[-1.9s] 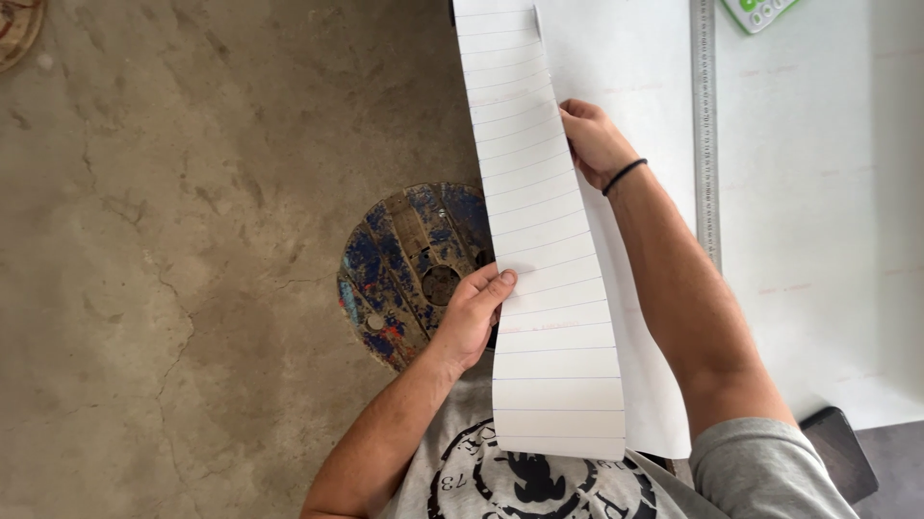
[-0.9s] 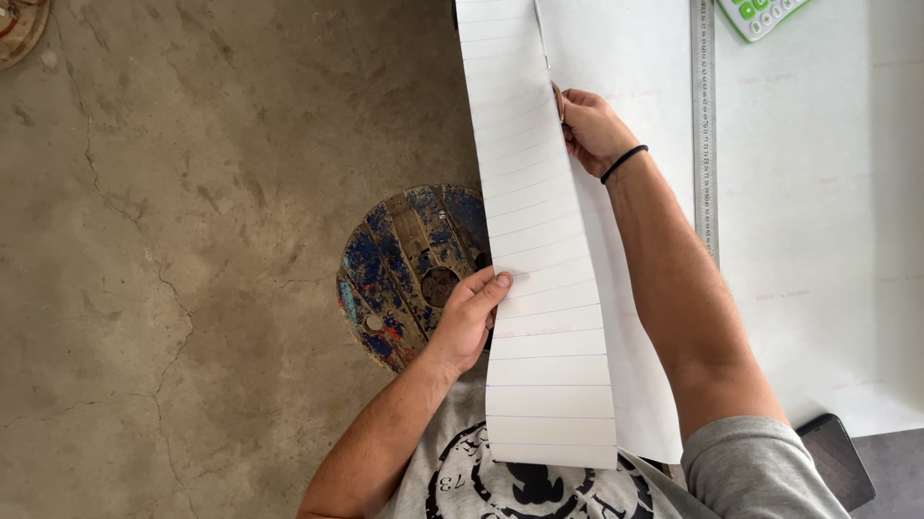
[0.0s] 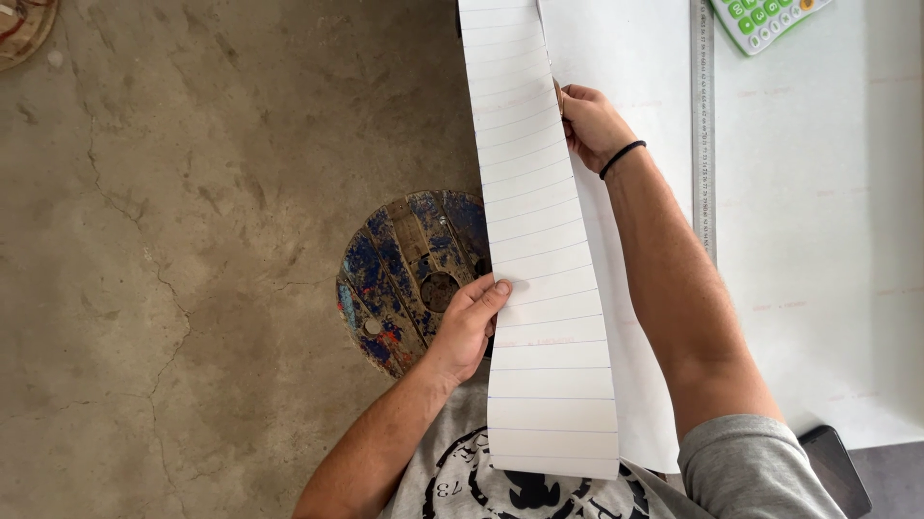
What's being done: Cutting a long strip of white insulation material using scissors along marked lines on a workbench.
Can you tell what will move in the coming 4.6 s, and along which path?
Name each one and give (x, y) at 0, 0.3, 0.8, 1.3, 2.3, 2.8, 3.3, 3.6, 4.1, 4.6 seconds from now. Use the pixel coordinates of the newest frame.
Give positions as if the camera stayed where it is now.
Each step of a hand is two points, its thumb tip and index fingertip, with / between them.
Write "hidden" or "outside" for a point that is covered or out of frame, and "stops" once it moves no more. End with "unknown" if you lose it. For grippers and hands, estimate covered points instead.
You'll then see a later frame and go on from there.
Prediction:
lined white insulation strip: (533, 219) (532, 215) (533, 208) (533, 202) (537, 195) (536, 194) (534, 183) stops
bronze-handled scissors: (554, 75) (550, 66) (550, 53) (548, 33) (550, 24) (548, 12) outside outside outside outside
right hand: (542, 90)/(556, 110) (542, 88)/(546, 102) (539, 63)/(548, 86) (546, 65)/(561, 74) (540, 36)/(541, 53) (535, 28)/(545, 44) (536, 0)/(561, 23) outside/(557, 23) outside/(551, 8) outside/(554, 8)

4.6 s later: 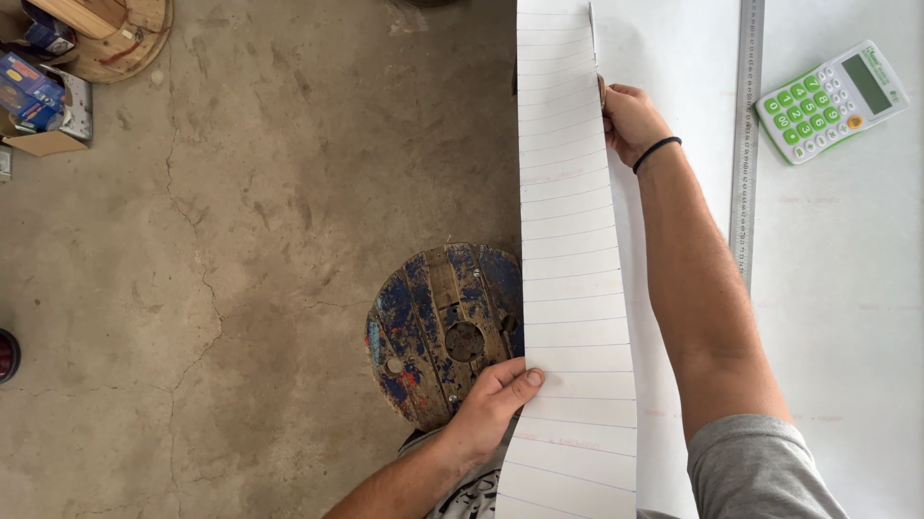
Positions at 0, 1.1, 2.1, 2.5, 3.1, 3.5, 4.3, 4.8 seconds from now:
bronze-handled scissors: (598, 71) (583, 73) (584, 64) (588, 61) (587, 49) (586, 44) (584, 31) (582, 27)
left hand: (540, 374)/(560, 373) (540, 396)/(561, 394) (541, 400)/(563, 396) (540, 403)/(561, 401) stops
right hand: (587, 90)/(608, 107) (576, 84)/(591, 104) (575, 78)/(596, 97) (577, 69)/(591, 90) (576, 52)/(592, 80) (574, 59)/(590, 74) (572, 41)/(599, 63) (571, 44)/(595, 59)

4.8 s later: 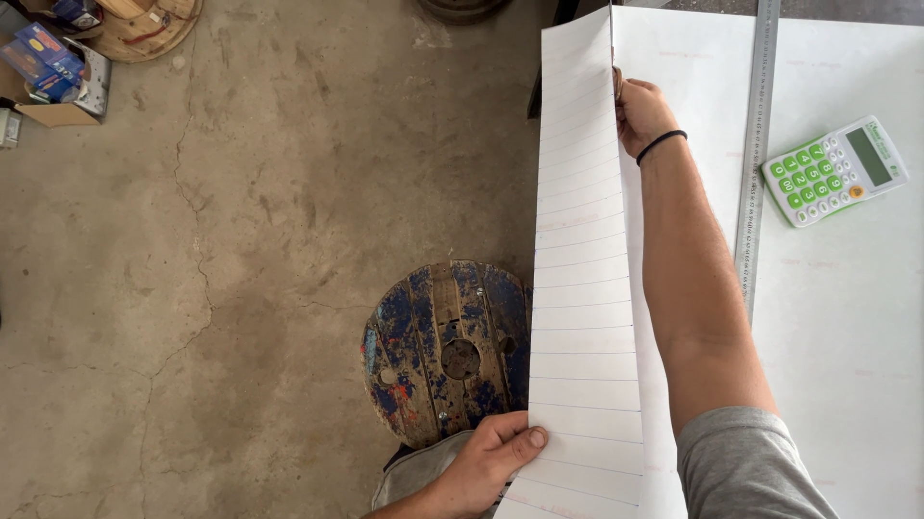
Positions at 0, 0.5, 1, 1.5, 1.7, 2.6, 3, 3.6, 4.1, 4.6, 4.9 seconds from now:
lined white insulation strip: (582, 280) (495, 339) (430, 371) (447, 386) (469, 417) hidden outside hidden outside outside outside
bronze-handled scissors: (615, 66) (625, 99) (698, 336) (778, 327) (840, 328) outside outside hidden hidden outside outside
roll of white insulation sheet: (830, 296) (830, 296) (902, 347) outside outside outside stops
left hand: (542, 431)/(559, 435) (472, 367)/(463, 388) (412, 350)/(418, 346) (413, 349)/(413, 341) (415, 351)/(415, 340) (660, 392)/(738, 334) (815, 486)/(851, 442) outside outside (771, 500)/(844, 457) (753, 490)/outside
right hand: (603, 81)/(625, 99) (616, 150)/(618, 161) (649, 357)/(714, 334) (735, 358)/(791, 351) (792, 361)/(853, 354) outside outside outside outside unknown

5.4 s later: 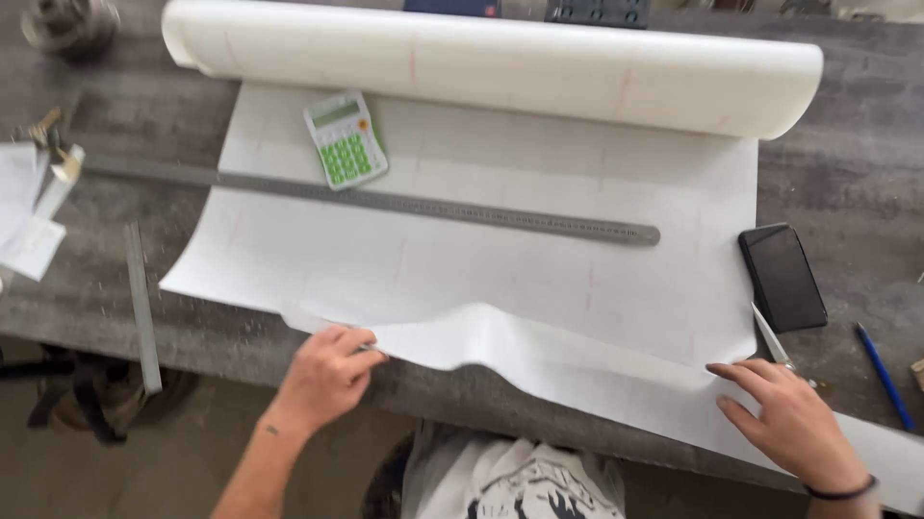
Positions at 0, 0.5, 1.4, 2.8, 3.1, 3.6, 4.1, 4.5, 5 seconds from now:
lined white insulation strip: (592, 372) (455, 381) (489, 428) stops
roll of white insulation sheet: (484, 137) (484, 137) (484, 137) (484, 137) (481, 148) (483, 121) (486, 103) (476, 105) (480, 97)
green and white calculator: (345, 140) (345, 140) (362, 156) (437, 231) (437, 231) (437, 231) (453, 153) (422, 230) (405, 198)
long steel ruler: (361, 199) (361, 199) (361, 199) (371, 323) (372, 342) stops
left hand: (362, 358)/(378, 360) (279, 373)/(283, 375) (394, 189)/(344, 143) (355, 224)/(316, 202) (349, 248)/(317, 213) (368, 187)/(337, 162) (484, 192)/(439, 129) (430, 276)/(404, 199) (429, 247)/(404, 197)
right hand: (725, 399)/(715, 373) (572, 348)/(588, 307) (489, 356)/(507, 299) (570, 399)/(559, 379) (590, 401)/(580, 373) (580, 306)/(588, 274) (555, 269)/(570, 235) (543, 242)/(566, 210) (554, 196)/(578, 167)

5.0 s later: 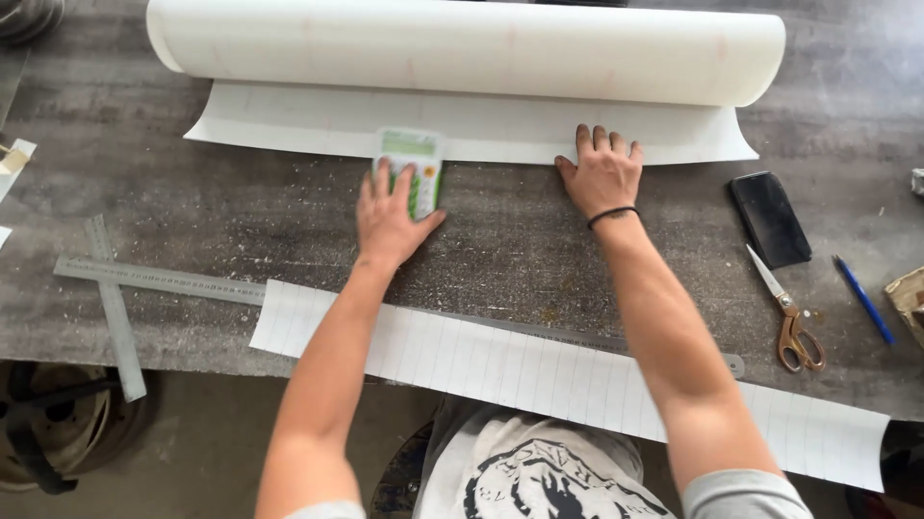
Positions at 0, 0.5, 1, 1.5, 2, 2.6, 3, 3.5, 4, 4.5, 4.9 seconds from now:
lined white insulation strip: (556, 379) (556, 379) (556, 379) (556, 379) (453, 277) (409, 249) (432, 259) (422, 268) stops
roll of white insulation sheet: (469, 75) (461, 67) (460, 61) (345, 94) stops
green and white calculator: (407, 173) (431, 134) stops
long steel ruler: (397, 308) (397, 308) (397, 308) (397, 308) (397, 308) (382, 299) (400, 299) (418, 316) (391, 321) stops
left hand: (440, 218)/(412, 169) (463, 176)/(436, 131) (466, 182)/(439, 136) (443, 278)/(431, 232) (319, 265)/(305, 231) (335, 297)/(311, 265) (337, 294)/(312, 259) (339, 296)/(316, 263) (343, 295)/(322, 260) (335, 299)/(317, 268) (347, 311)/(329, 270)
right hand: (558, 162)/(580, 132) (527, 219)/(531, 176) (494, 173)/(507, 134) (638, 376)/(646, 330) (526, 339)/(536, 286) (637, 377)/(651, 345) (637, 361)/(644, 336) (655, 363)/(671, 335) unknown

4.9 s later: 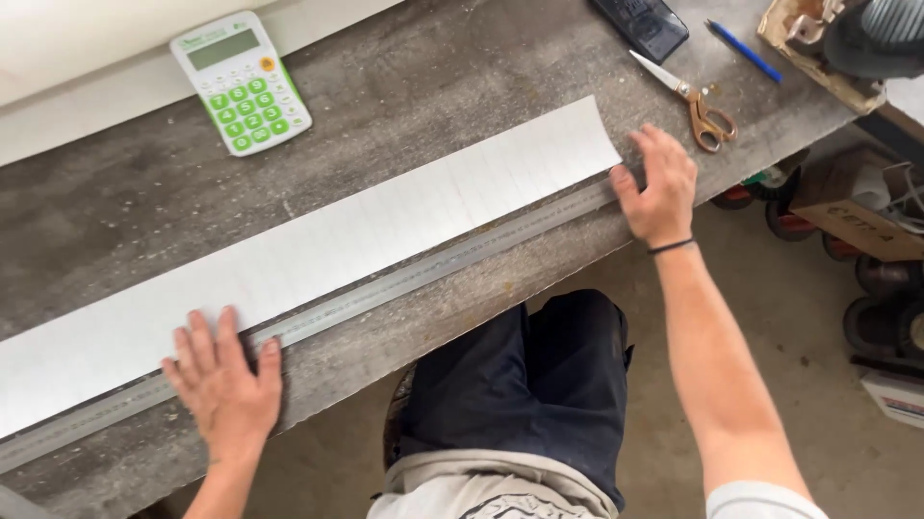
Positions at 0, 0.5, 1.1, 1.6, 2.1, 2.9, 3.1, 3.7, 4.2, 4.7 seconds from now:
lined white insulation strip: (310, 254) (310, 254) (310, 254) (361, 274) (390, 335) (371, 296) (365, 305) (373, 339) (363, 351) (360, 361)
long steel ruler: (318, 317) (318, 317) (318, 317) (318, 317) (318, 317) (201, 265) (150, 286) stops
left hand: (271, 340)/(224, 309) (276, 354)/(245, 317) (273, 359)/(248, 327) (281, 377)/(273, 350) (251, 403)/(229, 376) (159, 345)/(116, 315) (171, 385)/(131, 355) (340, 440)/(364, 418) (278, 430)/(330, 444) (319, 422)/(358, 418)
right hand: (615, 170)/(631, 136) (617, 167)/(634, 137) (619, 171)/(631, 141) (518, 221)/(543, 171) (430, 356)/(412, 308) (370, 273)/(362, 222) (404, 305)/(394, 244) (470, 305)/(467, 247) (593, 226)/(640, 189) unknown

